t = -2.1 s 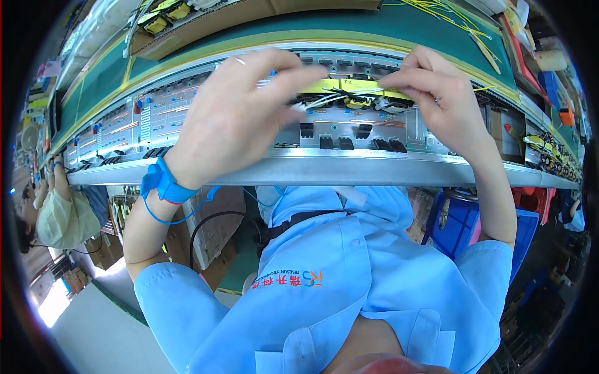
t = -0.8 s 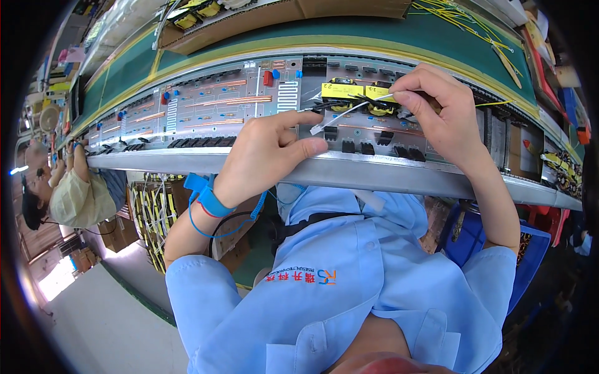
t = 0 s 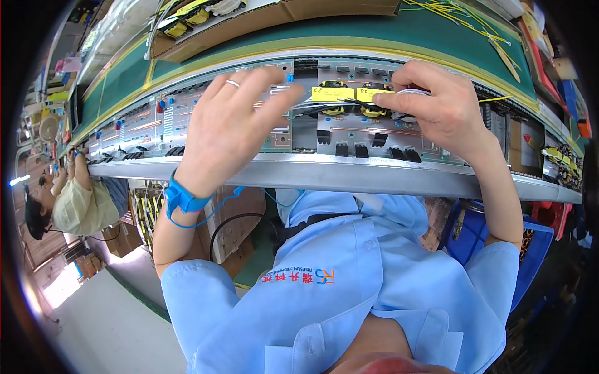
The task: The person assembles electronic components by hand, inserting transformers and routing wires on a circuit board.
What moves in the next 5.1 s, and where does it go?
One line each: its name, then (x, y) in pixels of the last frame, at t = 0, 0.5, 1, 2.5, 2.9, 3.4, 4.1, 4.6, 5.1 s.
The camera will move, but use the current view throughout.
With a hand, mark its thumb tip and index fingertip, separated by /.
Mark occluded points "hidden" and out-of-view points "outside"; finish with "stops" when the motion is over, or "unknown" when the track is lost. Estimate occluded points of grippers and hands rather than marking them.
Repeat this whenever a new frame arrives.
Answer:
white wire with connector: (342, 103) (351, 105) (346, 107) (482, 121) stops
toroidal coil inductor: hidden hidden hidden hidden hidden hidden (522, 243) (522, 160) (517, 154)
left hand: (278, 117)/(290, 95) (281, 119)/(312, 102) (336, 123)/(359, 79) (468, 146)/(455, 94) (460, 130)/(441, 76) (452, 135)/(438, 85) (452, 141)/(443, 89) (457, 146)/(457, 97) (457, 154)/(461, 99)
right hand: (403, 105)/(385, 101) (402, 107)/(382, 99) (403, 121)/(389, 106) (563, 229)/(572, 228) (501, 252)/(503, 254) (501, 238)/(503, 243) (521, 235)/(523, 234) (520, 166)/(526, 148) (513, 161)/(525, 139)

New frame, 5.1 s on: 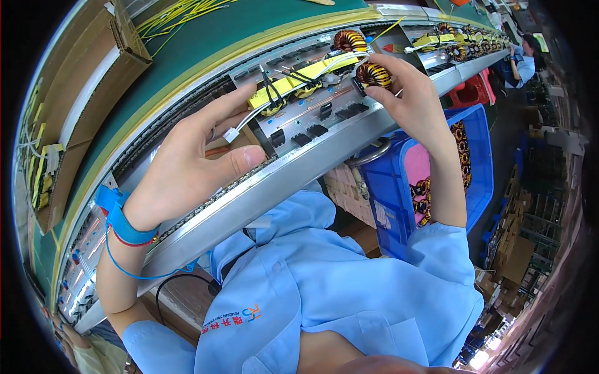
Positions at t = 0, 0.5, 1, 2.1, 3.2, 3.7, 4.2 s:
circuit board: (314, 95) (314, 95) (363, 68) (351, 75) stops
toroidal coil inductor: (373, 79) (371, 80) (401, 63) hidden hidden hidden hidden
circuit board: hidden hidden hidden (113, 236) (177, 176) stops
yellow transformer with white wire: hidden hidden hidden (57, 146) (58, 147) (145, 138) (184, 128)
left hand: (261, 157)/(249, 87) (251, 140)/(237, 97) (341, 98)/(319, 66) (102, 276)/(106, 285) (46, 180)/(41, 174) (46, 186)/(37, 166) unknown
right hand: (371, 88)/(372, 56) (369, 92)/(374, 59) (396, 72)/(404, 49) (290, 7)/outside (67, 151)/(42, 152) (154, 151)/(131, 112) (194, 139)/(175, 107)

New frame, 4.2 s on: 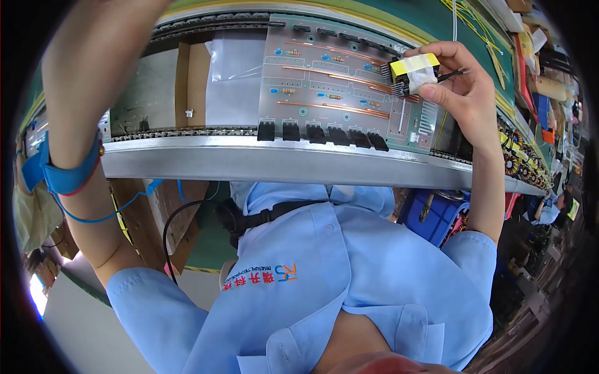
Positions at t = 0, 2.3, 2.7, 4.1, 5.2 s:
yellow transformer with white wire: (414, 73) (389, 74) (389, 74) (389, 74) (402, 88)
yellow transformer: hidden (360, 67) (358, 83) (390, 81) (390, 81)
yellow transformer: outside outside outside (221, 16) (304, 49)

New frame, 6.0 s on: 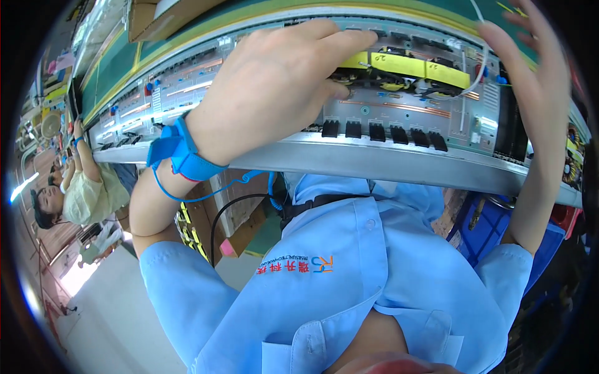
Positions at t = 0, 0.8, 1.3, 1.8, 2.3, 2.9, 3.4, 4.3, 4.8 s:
toroidal coil inductor: hidden hidden hidden hidden (493, 247) (487, 248) (483, 82) (455, 65) (465, 74)
toroidal coil inductor: hidden hidden hidden hidden hidden hidden hidden (513, 260) (504, 173)
left hand: (324, 89)/(368, 45) (332, 67)/(342, 33) (338, 126)/(362, 39) (298, 23)/(289, 14) (439, 29)/(445, 5) (487, 249)/(504, 243) (503, 86)/(514, 79) (463, 70)/(481, 78) (472, 61)/(482, 77)
right hand: (475, 37)/outside (397, 72)/(381, 60) (393, 102)/(392, 85) (534, 218)/(545, 214) (493, 237)/(494, 250) (506, 254)/(512, 221) (474, 245)/(473, 253) (517, 262)/(521, 254) (496, 188)/(507, 141)

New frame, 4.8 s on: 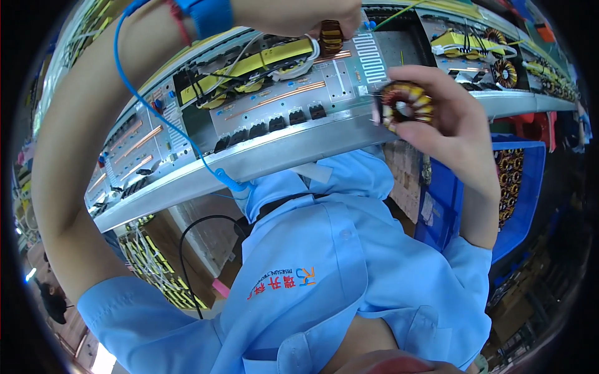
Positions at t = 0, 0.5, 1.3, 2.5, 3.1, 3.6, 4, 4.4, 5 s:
circuit board: (281, 92) (281, 92) (284, 80) (460, 52) (485, 59) (437, 20) stops
toroidal coil inductor: (329, 37) (344, 25) (344, 25) (344, 25) hidden hidden hidden hidden hidden
toroidal coil inductor: (404, 106) (353, 73) (361, 73) (485, 63) (511, 72) hidden hidden hidden hidden
circuit board: hidden hidden hidden hidden (128, 157) (146, 148) (230, 97) (272, 86) (272, 86)
yellow transformer: hidden hidden hidden hidden hidden (84, 59) (84, 59) (90, 60) (99, 47)
left hand: (313, 22)/(338, 29) (170, 55)/(183, 26) (201, 122)/(208, 75) (429, 70)/(395, 13) (296, 108)/(311, 68) (126, 188)/(123, 203) (191, 179)/(172, 172) (72, 72)/(73, 64) (94, 56)/(88, 42)
right hand: (401, 125)/(393, 73) (339, 92)/(348, 53) (370, 78)/(364, 33) (480, 74)/(492, 55) (512, 78)/(517, 63) outside (102, 35)/(95, 36) (125, 33)/(100, 34) unknown

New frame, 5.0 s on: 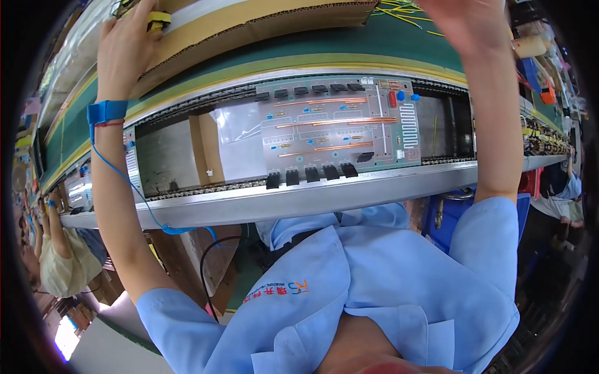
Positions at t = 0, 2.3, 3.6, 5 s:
yellow transformer: (157, 21) hidden (320, 121) (310, 125)
right hand: outside (369, 135)/(336, 112) (374, 135)/(346, 108) (369, 136)/(352, 108)

